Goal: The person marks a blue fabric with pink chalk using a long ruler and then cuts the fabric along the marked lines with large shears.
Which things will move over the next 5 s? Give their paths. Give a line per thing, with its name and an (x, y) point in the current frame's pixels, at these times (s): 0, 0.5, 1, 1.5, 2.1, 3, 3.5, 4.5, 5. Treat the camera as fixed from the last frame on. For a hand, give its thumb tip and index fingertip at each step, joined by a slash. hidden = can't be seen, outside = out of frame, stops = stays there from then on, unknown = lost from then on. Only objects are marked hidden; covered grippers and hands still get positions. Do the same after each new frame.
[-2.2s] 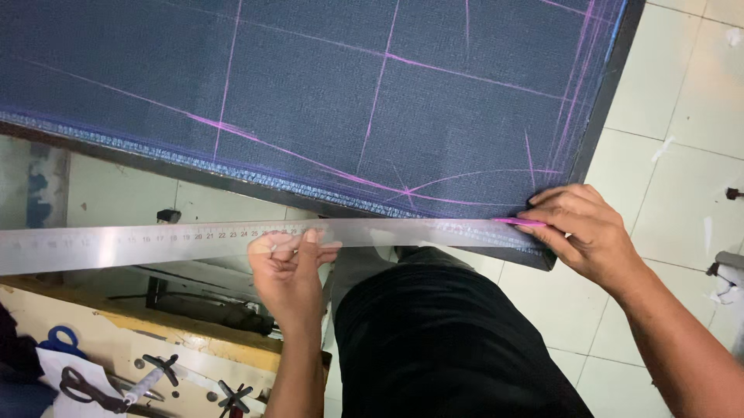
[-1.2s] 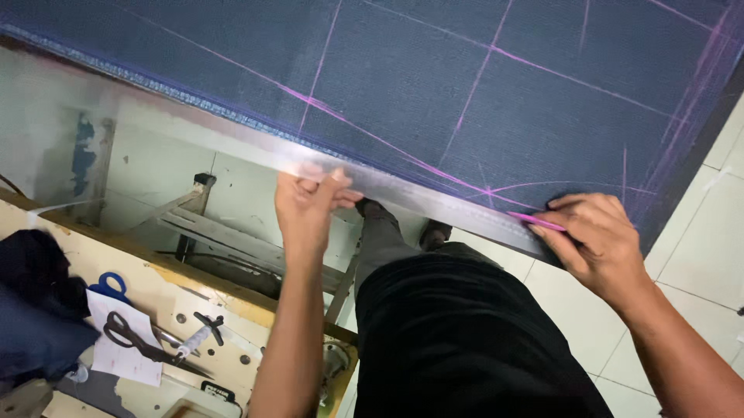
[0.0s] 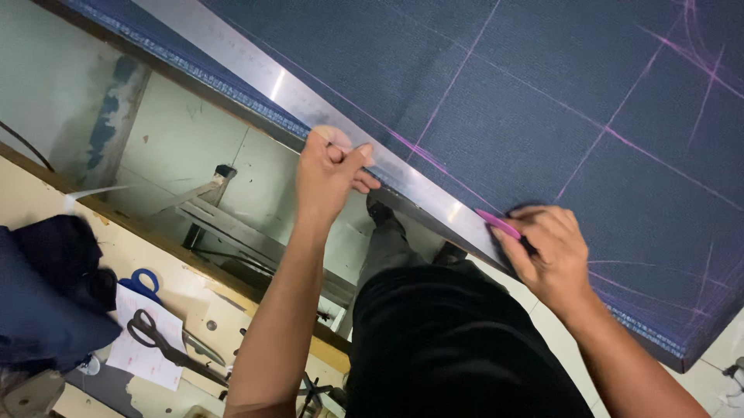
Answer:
long metal ruler: (285, 91) (257, 60) (216, 32) outside outside outside outside outside outside
pink tailor's chalk: (499, 224) (462, 194) (414, 159) (367, 126) (306, 78) (242, 33) outside outside outside
left hand: (368, 147)/(347, 141) (324, 111)/(308, 102) (283, 83)/(268, 78) (216, 43)/(195, 45) (173, 10)/(161, 6) outside outside outside outside
right hand: (496, 228)/(500, 227) (454, 199)/(466, 200) (407, 164)/(417, 168) (358, 134)/(370, 132) (299, 82)/(318, 90) (235, 38)/(251, 40) outside outside outside

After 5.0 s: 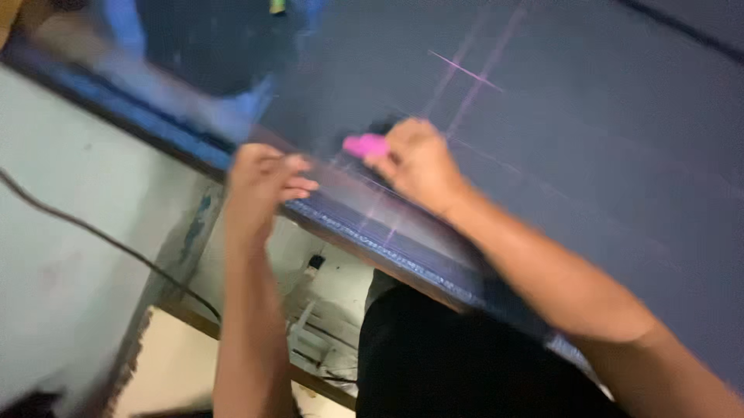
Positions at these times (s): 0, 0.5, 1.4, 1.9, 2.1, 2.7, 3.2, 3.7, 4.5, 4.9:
long metal ruler: (250, 137) (111, 328) (373, 228) (472, 186) (497, 174) (524, 156) (536, 140) (574, 122) (542, 100) (547, 89)
pink tailor's chalk: (366, 145) (432, 193) outside outside outside outside outside outside outside outside
left hand: (303, 160)/(279, 157) (28, 331)/(19, 308) (334, 233)/(325, 235) (436, 191)/(419, 193) (465, 177)/(443, 181) (516, 151)/(484, 157) (524, 131)/(498, 146) (571, 111)/(537, 108) (537, 87)/(508, 98) (547, 76)/(518, 86)
right hand: (363, 154)/(392, 162) (426, 208)/(420, 207) outside outside outside outside outside outside outside outside

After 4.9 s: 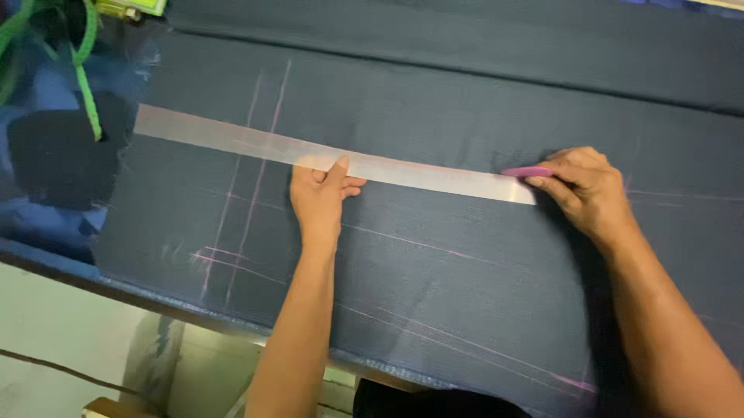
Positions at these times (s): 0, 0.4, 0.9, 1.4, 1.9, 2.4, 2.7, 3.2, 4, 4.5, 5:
long metal ruler: (352, 165) (325, 165) (267, 156) (204, 146) (180, 141) (168, 165) (194, 180) (298, 225) (488, 228) (520, 228) (488, 215)
pink tailor's chalk: (527, 172) (457, 166) (413, 161) (373, 160) (308, 148) (205, 114) (374, 172) (552, 259) outside outside (684, 247)
left hand: (344, 157)/(330, 167) (304, 156)/(289, 158) (250, 151)/(235, 151) (198, 143)/(186, 142) (172, 140)/(161, 138) (129, 158)/(131, 158) (130, 171)/(128, 163) (268, 220)/(263, 221) (454, 218)/(440, 216) (487, 218)/(469, 217) (486, 213)/(469, 211)
right hand: (531, 179)/(529, 172) (460, 173)/(464, 170) (413, 167)/(415, 162) (376, 168)/(377, 159) (311, 155)/(311, 150) (209, 125)/(213, 121) (374, 182)/(367, 191) (558, 252)/(542, 235) outside outside (672, 246)/(675, 244)

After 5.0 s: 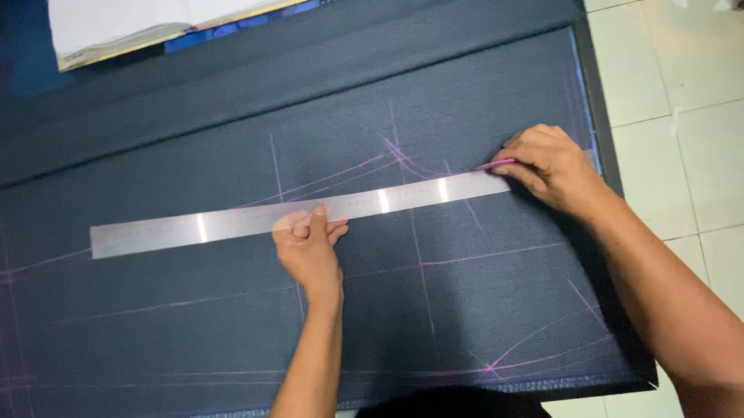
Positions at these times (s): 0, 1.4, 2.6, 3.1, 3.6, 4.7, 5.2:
long metal ruler: (323, 210) (309, 109) (223, 231) (200, 287) (272, 302) (84, 268) (158, 280)
pink tailor's chalk: (498, 164) (407, 156) (362, 156) (332, 142) (359, 267) (222, 398) outside
left hand: (318, 210)/(304, 215) (328, 118)/(317, 117) (191, 238)/(185, 252) (144, 299)/(146, 303) (223, 311)/(227, 302) (86, 323)/(89, 314) (149, 283)/(145, 276)
right hand: (488, 167)/(490, 164) (423, 164)/(433, 166) (397, 151)/(390, 145) (360, 130)/(359, 115) (396, 236)/(390, 233) (292, 346)/(295, 328) (252, 378)/(260, 375)

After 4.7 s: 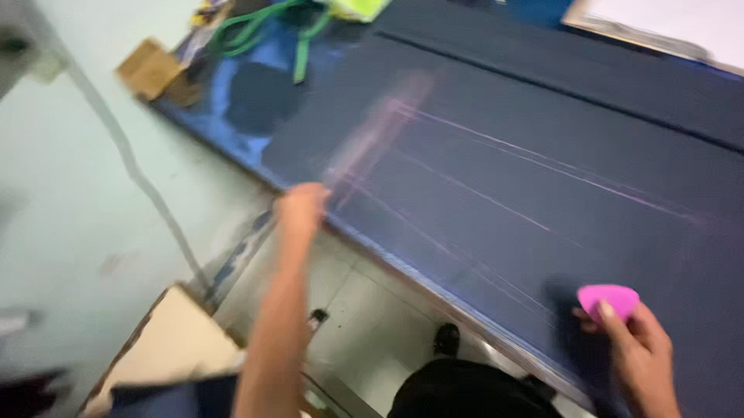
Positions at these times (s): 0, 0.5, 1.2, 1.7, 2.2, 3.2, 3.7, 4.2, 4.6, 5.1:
long metal ruler: (349, 157) (433, 194) (643, 310) (570, 244) (546, 215) (548, 208) stops
pink tailor's chalk: (608, 302) (619, 315) outside (681, 341) (624, 299) (629, 292) stops
large black shears: outside outside outside outside outside outside outside outside (727, 334) outside
left hand: (324, 198)/(326, 193) (444, 191)/(440, 184) (670, 309)/(650, 305) (580, 241)/(549, 228) (551, 242)/(544, 195) (563, 354)/(595, 313) (536, 348)/(579, 318) outside (743, 375)/(722, 374) outside
right hand: (600, 306)/(593, 294) (561, 312)/(559, 315) outside (647, 337)/(651, 351) (573, 273)/(583, 277) outside outside outside outside outside

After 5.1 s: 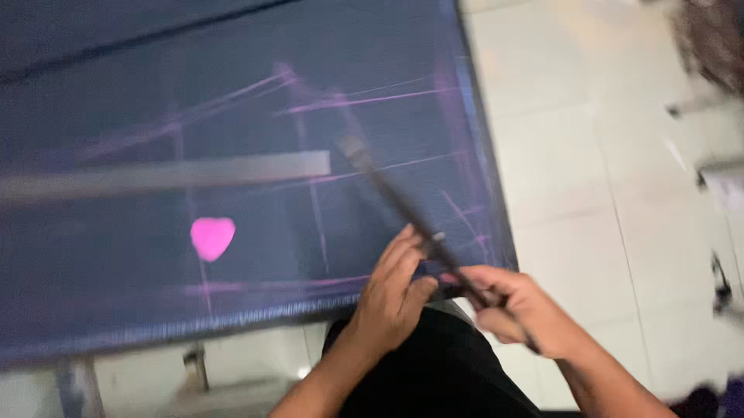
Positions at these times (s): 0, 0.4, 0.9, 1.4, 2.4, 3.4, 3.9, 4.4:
large black shears: (436, 246) (467, 196) (537, 198) (589, 204) (542, 213) (497, 250) (480, 266) (456, 281)
dark blue fabric: (232, 174) (232, 174) (232, 174) (392, 195) (386, 203) (355, 208) (348, 215) (333, 226)
left hand: (429, 282)/(432, 250) (363, 253)/(357, 252) (497, 280)/(483, 287) (481, 280)/(476, 281) (483, 280)/(481, 281) (479, 280)/(480, 281) (479, 291)/(477, 290) (480, 309)/(477, 301)
right hand: (477, 319)/(444, 279) (501, 258)/(496, 253) (589, 197)/(550, 201) (681, 194)/(618, 200) (603, 197)/(593, 198) (560, 240)/(547, 241) (539, 261)/(529, 258) (509, 274)/(511, 274)

